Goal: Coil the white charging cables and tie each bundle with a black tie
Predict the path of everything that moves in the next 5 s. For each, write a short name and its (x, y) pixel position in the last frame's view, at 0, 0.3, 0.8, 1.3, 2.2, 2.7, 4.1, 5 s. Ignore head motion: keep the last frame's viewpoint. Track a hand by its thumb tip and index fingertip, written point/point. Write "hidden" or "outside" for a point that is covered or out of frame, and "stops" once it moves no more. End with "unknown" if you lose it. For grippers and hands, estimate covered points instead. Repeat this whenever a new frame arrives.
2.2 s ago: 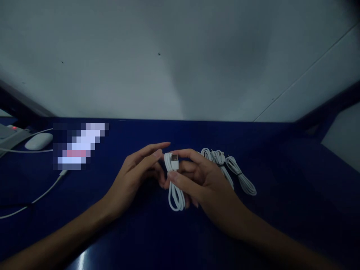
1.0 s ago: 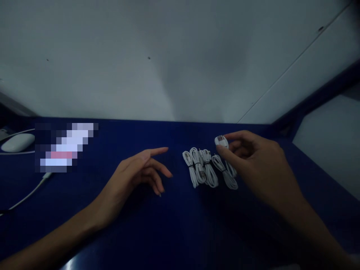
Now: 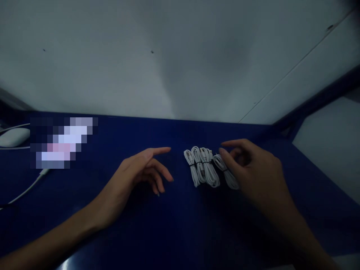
coiled white charging cable: (209, 167) (209, 167) (209, 167) (182, 169) (156, 168) (149, 166) (120, 166) (115, 168)
coiled white charging cable: (226, 171) (224, 170) (218, 168) (191, 169) (165, 171) (165, 175) stops
coiled white charging cable: (192, 167) (192, 167) (192, 167) (165, 167) (137, 168) stops
coiled white charging cable: (199, 164) (199, 164) (199, 164) (172, 166) (144, 167) (144, 167) (144, 165) (148, 169)
coiled white charging cable: (206, 170) (206, 170) (206, 170) (178, 171) (153, 176) stops
coiled white charging cable: hidden hidden hidden hidden (118, 148) (113, 154) (108, 162) (101, 175)
left hand: (152, 147)/(172, 150) (152, 147)/(171, 150) (159, 152)/(169, 151) (157, 156)/(159, 156) (127, 149)/(116, 158) (117, 156)/(105, 169) (125, 140)/(110, 154) (105, 143)/(102, 156)
right hand: (218, 151)/(220, 150) (218, 162)/(219, 162) (214, 160)/(212, 161) (190, 161)/(188, 162) (158, 156)/(174, 173) (150, 159)/(168, 170) (146, 154)/(156, 165) (146, 141)/(148, 155)

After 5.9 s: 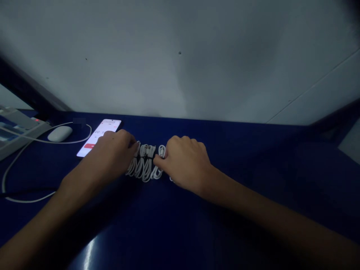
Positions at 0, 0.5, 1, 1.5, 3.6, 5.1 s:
coiled white charging cable: hidden hidden hidden hidden (161, 160) (204, 158)
coiled white charging cable: (159, 163) (139, 159) (140, 165) (140, 165) hidden hidden
coiled white charging cable: (173, 167) (173, 167) (174, 164) (170, 158) (149, 163) hidden
coiled white charging cable: (182, 174) (182, 174) (180, 162) (177, 160) hidden hidden
right hand: (158, 155)/(166, 162) (148, 141)/(157, 150) (168, 163)/(184, 145) (166, 157)/(180, 141) (158, 150)/(158, 145) (220, 153)/(212, 135)

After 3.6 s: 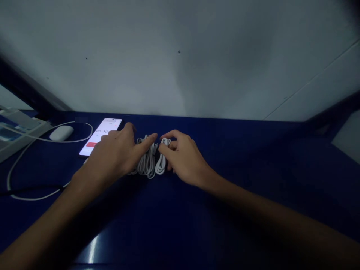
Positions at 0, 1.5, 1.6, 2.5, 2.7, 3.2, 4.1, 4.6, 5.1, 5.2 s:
coiled white charging cable: (163, 157) (204, 154) (205, 156) (210, 162) (210, 163) (211, 166) (202, 167) stops
left hand: (156, 135)/(138, 134) (216, 166)/(211, 153) (216, 169)/(210, 153) (211, 176)/(210, 156) (212, 177)/(211, 162) (215, 179)/(220, 170) (211, 179)/(202, 173) (210, 173)/(205, 162) (209, 172)/(206, 163) (208, 172)/(206, 160)
right hand: (160, 147)/(159, 143) (218, 148)/(211, 132) (214, 154)/(209, 134) (211, 172)/(213, 141) (213, 171)/(218, 138) (212, 176)/(224, 154) (211, 171)/(214, 174) (216, 167)/(216, 169) (212, 164)/(213, 167) (212, 164)/(211, 167)

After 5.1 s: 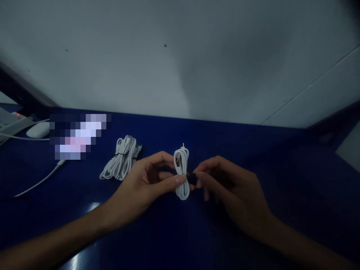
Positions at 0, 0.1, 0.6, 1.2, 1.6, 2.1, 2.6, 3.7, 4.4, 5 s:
coiled white charging cable: (182, 173) (182, 174) (179, 171) (181, 173) (181, 175) (181, 176) (183, 175) (186, 181) (182, 177) (183, 176)
left hand: (188, 183)/(186, 172) (187, 183)/(187, 168) (183, 181)/(182, 164) (185, 184)/(184, 167) (187, 184)/(182, 169) (185, 181)/(182, 170) (189, 186)/(182, 167) (191, 192)/(190, 179) (188, 189)/(179, 170) (189, 190)/(178, 173)
right hand: (194, 173)/(195, 177) (193, 173)/(193, 177) (192, 176)/(193, 181) (195, 179)/(194, 179) (199, 182)/(194, 188) (198, 180)/(195, 183) (191, 181)/(192, 182) (194, 185)/(195, 186) (200, 183)/(196, 188) (201, 182)/(196, 187)

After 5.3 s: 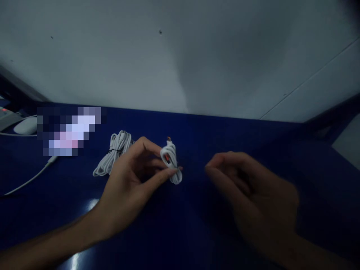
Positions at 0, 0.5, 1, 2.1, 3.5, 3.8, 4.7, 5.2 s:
coiled white charging cable: (171, 163) (174, 165) (177, 170) (180, 178) (178, 165) (176, 164) (178, 168) (178, 168)
left hand: (181, 172)/(168, 160) (182, 179)/(169, 161) (182, 176)/(172, 165) (187, 176)/(180, 170) (177, 176)/(186, 166) (175, 175)/(184, 167) (183, 178)/(185, 169) (182, 179)/(185, 171)
right hand: (207, 167)/(207, 172) (190, 172)/(188, 172) (191, 172)/(191, 179) (197, 169)/(196, 175) (195, 172)/(190, 177) (196, 170)/(189, 179) (192, 174)/(188, 179) (191, 177)/(185, 180)

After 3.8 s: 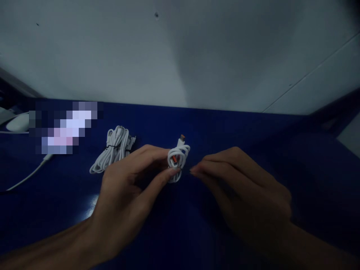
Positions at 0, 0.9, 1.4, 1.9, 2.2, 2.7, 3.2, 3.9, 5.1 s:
coiled white charging cable: (177, 160) (179, 165) (179, 165) (178, 166) (177, 168) (179, 168) (180, 167) (157, 157) (161, 169)
left hand: (175, 172)/(185, 163) (185, 175)/(186, 166) (184, 176)/(187, 168) (185, 176)/(186, 169) (183, 176)/(183, 169) (185, 179)/(189, 166) (187, 179)/(190, 164) (167, 164)/(173, 152) (177, 179)/(170, 190)
right hand: (199, 166)/(191, 175) (194, 170)/(189, 176) (193, 173)/(186, 177) (191, 171)/(189, 177) (192, 170)/(191, 178) (193, 167)/(192, 173) (187, 170)/(190, 179) (192, 169)/(192, 174) (192, 176)/(189, 186)

